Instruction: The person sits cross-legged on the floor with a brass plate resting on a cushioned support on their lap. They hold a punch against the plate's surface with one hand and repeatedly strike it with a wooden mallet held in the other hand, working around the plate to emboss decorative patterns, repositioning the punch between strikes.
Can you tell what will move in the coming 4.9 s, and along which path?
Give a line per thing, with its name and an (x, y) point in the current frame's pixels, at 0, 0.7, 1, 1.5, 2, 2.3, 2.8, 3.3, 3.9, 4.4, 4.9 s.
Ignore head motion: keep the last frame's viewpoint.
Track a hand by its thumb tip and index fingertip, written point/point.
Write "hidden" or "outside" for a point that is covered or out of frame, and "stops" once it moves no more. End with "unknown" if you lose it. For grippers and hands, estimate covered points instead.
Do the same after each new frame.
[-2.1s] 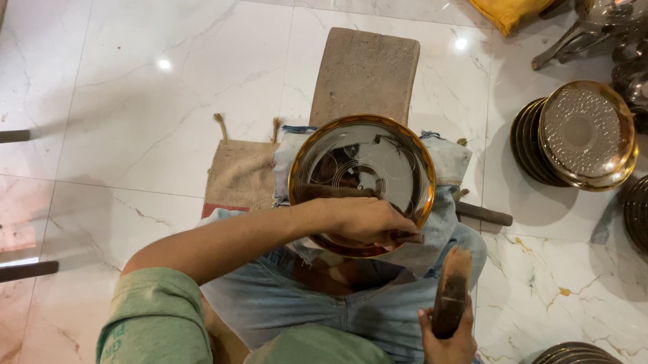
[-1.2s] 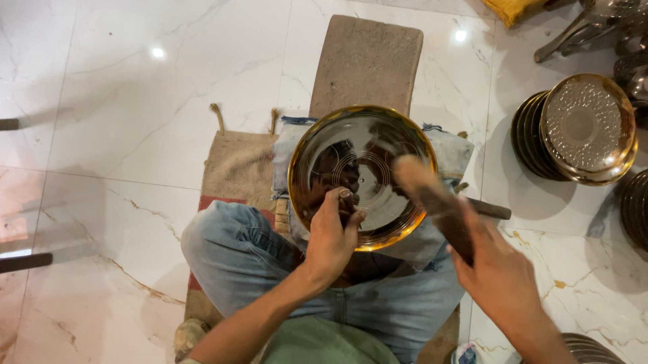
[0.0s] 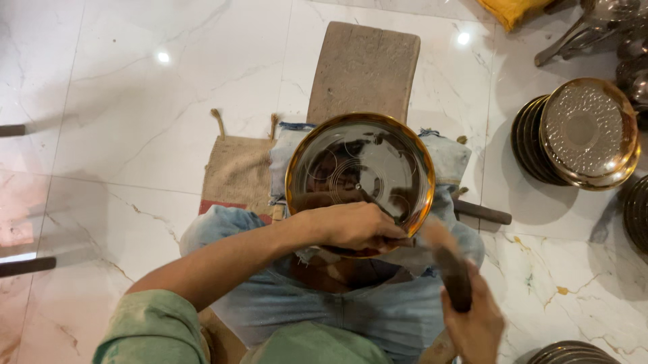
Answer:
long wooden mallet: (458, 288) (433, 225) (437, 255) (500, 302) (468, 233) (437, 199) (473, 202) (467, 237) (471, 306) (453, 280) (465, 211)
small metal punch: (393, 242) (333, 176) (374, 201) (393, 237) (359, 201) (332, 211) (338, 209) (381, 212) (392, 213) (395, 231) (354, 201)
left hand: (382, 253)/(403, 240) (350, 195)/(345, 166) (378, 224)/(386, 193) (380, 249)/(410, 237) (363, 213)/(368, 195) (349, 218)/(334, 203) (350, 215)/(338, 205) (376, 229)/(382, 212) (387, 230)/(405, 208) (383, 241)/(409, 228) (361, 213)/(358, 193)
right hand: (445, 290)/(474, 264) (401, 238)/(442, 210) (406, 258)/(448, 234) (458, 301)/(516, 289) (458, 257)/(478, 210) (428, 225)/(436, 163) (448, 200)/(388, 160) (460, 260)/(474, 220) (437, 306)/(493, 294) (444, 285)/(467, 260) (462, 233)/(433, 171)

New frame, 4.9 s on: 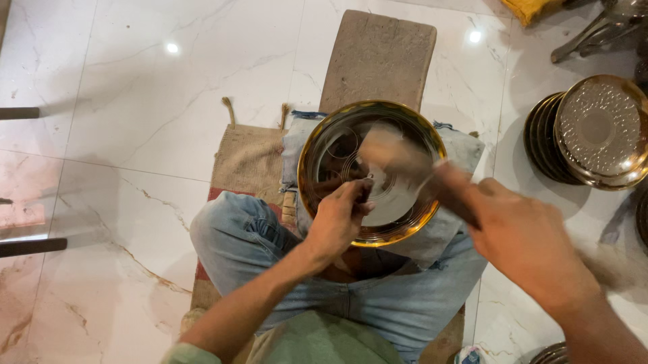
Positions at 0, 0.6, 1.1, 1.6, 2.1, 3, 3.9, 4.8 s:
long wooden mallet: (476, 205) (444, 179) (471, 191) (469, 275) (497, 281) (486, 213) (444, 183) (476, 219)
small metal punch: (362, 192) (338, 203) (370, 193) (398, 220) (396, 195) (378, 192) (336, 199) (391, 194)
left hand: (370, 205)/(368, 184) (356, 203)/(341, 199) (375, 209)/(375, 188) (389, 231)/(407, 215) (392, 214)/(409, 188) (380, 205)/(387, 187) (357, 199)/(344, 197) (389, 209)/(398, 186)
right hand: (472, 227)/(445, 164) (439, 182)/(386, 136) (460, 210)/(474, 153) (443, 274)/(483, 251) (456, 281)/(506, 266) (480, 229)/(469, 178) (444, 193)/(368, 148) (473, 242)/(480, 200)

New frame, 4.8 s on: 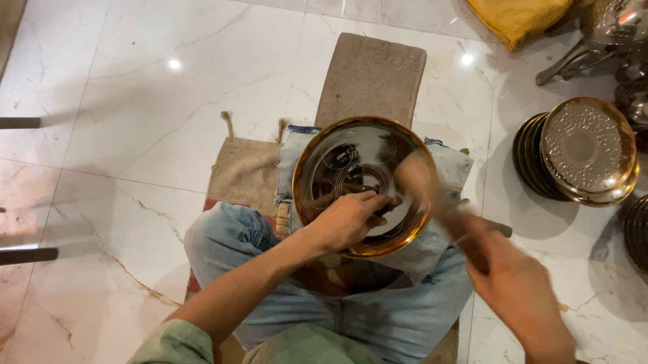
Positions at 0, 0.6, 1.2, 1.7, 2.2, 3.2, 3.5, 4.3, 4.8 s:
long wooden mallet: (468, 233) (473, 294) (478, 279) (491, 224) (478, 239) (470, 211) (475, 218) (423, 191) (439, 232)
small metal punch: (385, 207) (385, 196) (398, 219) (360, 198) (334, 216) (365, 198) (375, 198) (343, 195) (253, 196)
left hand: (383, 222)/(392, 200) (386, 213)/(399, 191) (385, 230)/(411, 215) (367, 208)/(364, 192) (350, 213)/(335, 201) (369, 209)/(371, 193) (379, 211)/(378, 196) (351, 203)/(347, 189) (270, 196)/(256, 191)
right hand: (465, 256)/(471, 214) (444, 296)/(498, 267) (452, 281)/(506, 249) (484, 229)/(430, 175) (442, 229)/(369, 191) (470, 239)/(441, 172) (468, 237)/(452, 174) (422, 213)/(407, 142) (414, 246)/(455, 198)

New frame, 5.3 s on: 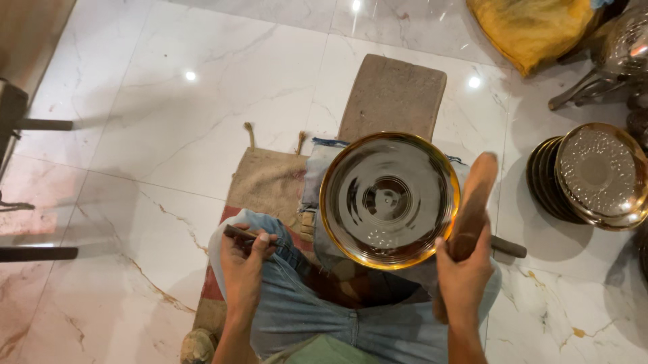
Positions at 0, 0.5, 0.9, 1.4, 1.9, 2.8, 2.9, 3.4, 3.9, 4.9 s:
long wooden mallet: (462, 238) (488, 286) (514, 320) (478, 283) (502, 236) (490, 261) (491, 254) (469, 289) (508, 330) (511, 274)
small metal punch: (246, 238) (269, 190) (362, 201) (381, 207) (384, 208) (400, 223) (399, 226) (403, 238) (357, 196) (425, 219)
left hand: (262, 233)/(249, 225) (280, 186)/(277, 178) (377, 216)/(368, 198) (389, 218)/(387, 194) (394, 221)/(394, 197) (399, 238)/(412, 216) (400, 240)/(410, 220) (398, 253)/(414, 237) (373, 208)/(368, 183) (412, 233)/(437, 218)
right hand: (438, 237)/(485, 209) (461, 280)/(508, 260) (479, 309)/(524, 304) (448, 280)/(471, 270) (477, 251)/(468, 195) (479, 271)/(489, 232) (479, 269)/(505, 227) (458, 300)/(478, 261) (469, 317)/(510, 321) (484, 286)/(532, 249)

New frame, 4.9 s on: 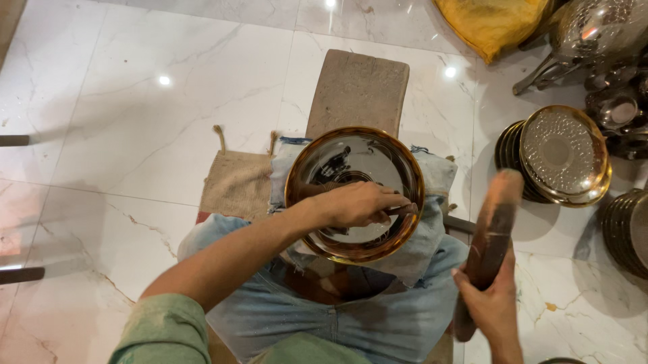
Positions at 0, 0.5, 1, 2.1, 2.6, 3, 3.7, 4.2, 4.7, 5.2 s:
long wooden mallet: (484, 257) (452, 287) (469, 224) (488, 230) (463, 296) (459, 220) (461, 216) (473, 233) (460, 303) (454, 217)
small metal punch: (399, 210) (396, 219) (358, 198) (388, 209) (393, 230) (366, 202) (371, 200) (383, 208) (393, 239) (362, 210)
left hand: (387, 225)/(410, 208) (383, 230)/(409, 218) (365, 207)/(362, 188) (382, 224)/(398, 202) (383, 241)/(410, 227) (368, 215)/(373, 196) (374, 215)/(374, 191) (382, 223)/(392, 201) (380, 248)/(409, 241) (367, 220)/(369, 201)
right hand: (459, 271)/(502, 231) (427, 294)/(460, 270) (457, 233)/(420, 171) (458, 257)/(483, 207) (429, 300)/(459, 284) (459, 248)/(459, 191) (422, 230)/(463, 196) (454, 254)/(479, 201) (424, 305)/(457, 284) (454, 242)/(454, 183)

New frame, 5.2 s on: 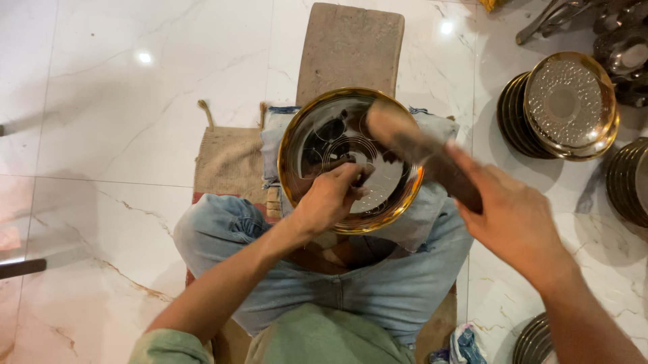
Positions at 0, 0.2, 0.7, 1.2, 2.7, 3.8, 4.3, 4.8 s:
long wooden mallet: (456, 180) (442, 169) (477, 164) (490, 215) (454, 194) (468, 289) (458, 241) (477, 190)
small metal punch: (360, 179) (342, 181) (373, 176) (390, 187) (364, 179) (394, 227) (383, 202) (336, 190)
left hand: (366, 189)/(367, 169) (354, 188)/(343, 173) (377, 190)/(378, 165) (379, 204)/(397, 180) (373, 193)/(372, 165) (380, 238)/(408, 229) (375, 217)/(394, 197) (346, 197)/(337, 191)
right hand: (456, 206)/(455, 144) (444, 191)/(417, 129) (446, 197)/(501, 136) (456, 233)/(487, 196) (433, 208)/(455, 166) (427, 289)/(457, 274) (442, 260)/(466, 218) (445, 188)/(390, 133)

